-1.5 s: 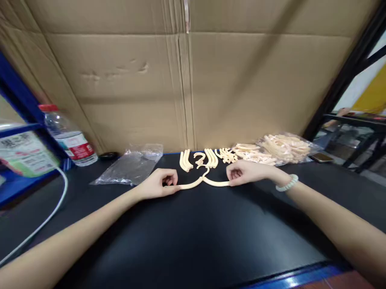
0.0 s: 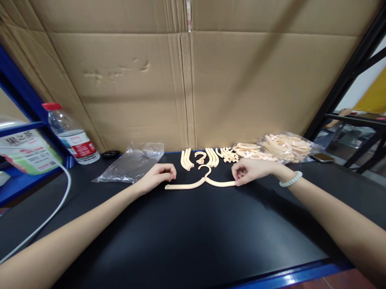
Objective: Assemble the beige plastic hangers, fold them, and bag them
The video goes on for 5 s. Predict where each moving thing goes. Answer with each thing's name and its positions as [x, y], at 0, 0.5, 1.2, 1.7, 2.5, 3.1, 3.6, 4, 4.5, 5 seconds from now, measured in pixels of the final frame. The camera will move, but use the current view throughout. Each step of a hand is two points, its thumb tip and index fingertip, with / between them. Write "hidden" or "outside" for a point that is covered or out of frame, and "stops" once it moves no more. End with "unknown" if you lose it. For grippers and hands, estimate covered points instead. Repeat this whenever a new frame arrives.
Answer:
beige hanger arm: [189, 159] [189, 159] [189, 159] [181, 159] [182, 150] [190, 177] [183, 183] [185, 184] stops
beige hanger hook: [201, 153] [201, 153] [199, 154] [198, 155] [214, 158] [214, 155] [219, 165] [215, 168] stops
left hand: [173, 177]/[173, 180] [174, 175]/[174, 178] [178, 169]/[186, 164] [179, 170]/[188, 167] [185, 167]/[186, 166] [203, 186]/[194, 177] [199, 186]/[195, 186] [201, 187]/[196, 188] [204, 189]/[197, 191] [205, 189]/[197, 191]
right hand: [238, 186]/[240, 183] [235, 183]/[239, 181] [204, 163]/[202, 162] [198, 163]/[198, 166] [218, 151]/[215, 152] [213, 169]/[218, 165] [212, 177]/[212, 178] [210, 180]/[208, 184] [207, 180]/[210, 185] [206, 179]/[213, 184]

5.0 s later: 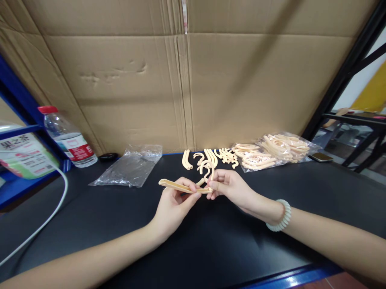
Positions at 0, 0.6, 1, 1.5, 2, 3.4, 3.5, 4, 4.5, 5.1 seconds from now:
beige hanger arm: [183, 188] [181, 184] [182, 180] [180, 181] [177, 180] [177, 187] [177, 187] [176, 187] [175, 184] [165, 166]
beige hanger hook: [212, 171] [214, 169] [211, 170] [204, 171] [205, 170] [192, 184] [191, 183] [189, 185] [191, 179] [192, 150]
beige hanger arm: [207, 157] [207, 157] [207, 157] [207, 157] [216, 158] [213, 169] [212, 170] [207, 176] [206, 174] [213, 171]
left hand: [203, 191]/[196, 194] [201, 190]/[192, 188] [206, 193]/[197, 184] [206, 193]/[201, 186] [204, 191]/[201, 186] [206, 196]/[203, 194] [206, 197]/[203, 195] [206, 200]/[202, 198] [204, 195]/[196, 193] [188, 170]/[181, 171]
right hand: [205, 182]/[211, 186] [205, 182]/[210, 186] [202, 190]/[203, 191] [223, 165]/[212, 165] [220, 159]/[217, 162] [206, 191]/[204, 186] [205, 192]/[202, 188] [204, 197]/[204, 196] [202, 198]/[204, 195] [222, 166]/[226, 164]

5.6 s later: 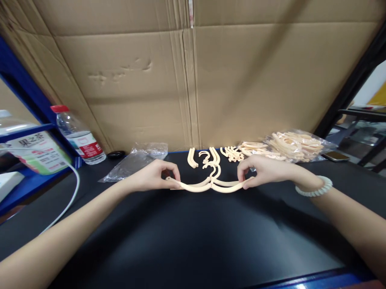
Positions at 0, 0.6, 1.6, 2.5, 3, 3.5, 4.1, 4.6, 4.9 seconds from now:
beige plastic hanger: [210, 180] [210, 180] [210, 177] [207, 170] [207, 172] stops
beige hanger arm: [189, 188] [191, 190] [190, 186] [188, 179] [188, 181] stops
beige hanger hook: [217, 169] [215, 171] [212, 169] [210, 163] stops
beige hanger arm: [232, 189] [231, 187] [229, 183] [226, 176] [227, 179] stops
left hand: [181, 188]/[179, 185] [181, 191]/[181, 189] [180, 188]/[185, 185] [180, 180]/[185, 179] [178, 183]/[184, 180] [176, 184]/[183, 180] [175, 184]/[183, 181] [175, 183]/[182, 178] [169, 177]/[178, 171]
right hand: [243, 187]/[243, 186] [243, 185]/[244, 185] [240, 182]/[237, 181] [238, 175]/[233, 175] [240, 179]/[234, 177] [239, 179]/[234, 176] [240, 178]/[237, 176] [242, 180]/[236, 176] [242, 175]/[236, 174]

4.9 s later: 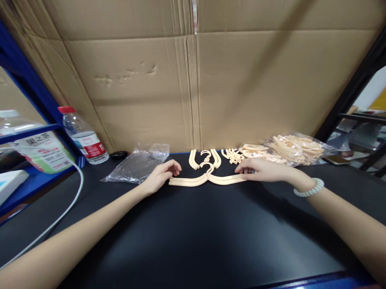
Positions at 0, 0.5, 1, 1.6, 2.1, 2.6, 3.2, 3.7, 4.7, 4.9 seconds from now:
beige hanger arm: [191, 160] [191, 160] [191, 160] hidden hidden [188, 156] [191, 158] [189, 176] [192, 182] [192, 183]
beige hanger hook: [207, 153] [207, 153] [207, 153] [205, 152] [204, 153] [211, 141] [225, 163] [223, 167] stops
left hand: [170, 177]/[179, 172] [174, 174]/[179, 172] [182, 180]/[183, 177] unknown
right hand: [242, 177]/[236, 176] [240, 172]/[235, 175] [236, 179]/[235, 177] [210, 155]/[207, 157] [204, 158]/[205, 157] [210, 143]/[209, 145] [230, 159]/[224, 159] [216, 175]/[221, 169] [215, 176]/[212, 181] [214, 176]/[213, 181]

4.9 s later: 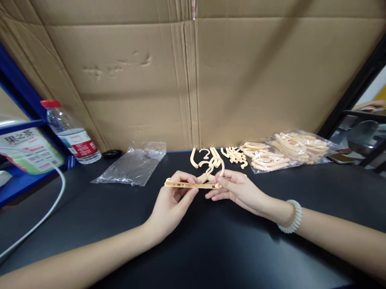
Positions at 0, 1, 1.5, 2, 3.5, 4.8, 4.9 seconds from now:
beige hanger arm: [191, 185] [190, 185] [184, 188] [182, 185] [179, 188] [183, 187] [183, 187]
beige hanger hook: [222, 168] [220, 170] [210, 172] [206, 171] [200, 184] stops
beige hanger arm: [214, 157] [214, 157] [214, 157] [214, 157] [220, 160] [219, 175] [220, 175]
left hand: [198, 187]/[196, 187] [201, 188]/[195, 184] [213, 196]/[205, 188] [210, 194]/[208, 191] [210, 197]/[205, 194] [212, 200]/[208, 198] [212, 200]/[208, 198]
right hand: [215, 178]/[213, 183] [211, 181]/[213, 185] [208, 190]/[210, 188] [227, 166]/[216, 166] [218, 187]/[219, 177] [212, 194]/[208, 194] [212, 193]/[209, 194]

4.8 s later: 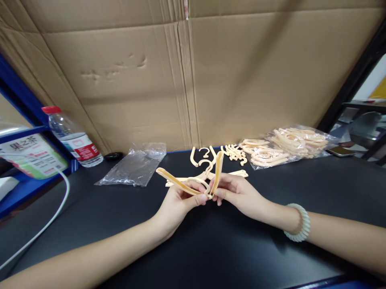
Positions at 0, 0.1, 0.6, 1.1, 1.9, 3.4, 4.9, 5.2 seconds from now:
beige hanger arm: [182, 185] [182, 185] [182, 185] [181, 186] [180, 185] [185, 175] [192, 184] [192, 187]
beige hanger hook: [199, 181] [199, 181] [199, 181] [199, 182] [198, 178] [212, 153] [214, 162] [215, 164]
beige hanger arm: [218, 173] [219, 172] [219, 172] [220, 170] [218, 170] [230, 175] [232, 182] [232, 185]
left hand: [211, 197]/[207, 195] [211, 197]/[208, 195] [211, 197]/[208, 197] [211, 197]/[208, 197] [209, 194]/[203, 192] [177, 174]/[174, 173] [181, 182]/[185, 185] [178, 186]/[179, 190]
right hand: [211, 190]/[208, 191] [211, 190]/[208, 191] [212, 190]/[210, 190] [212, 190]/[208, 188] [210, 194]/[210, 191] [243, 176]/[247, 173] [245, 179]/[241, 176] [246, 181]/[242, 178]

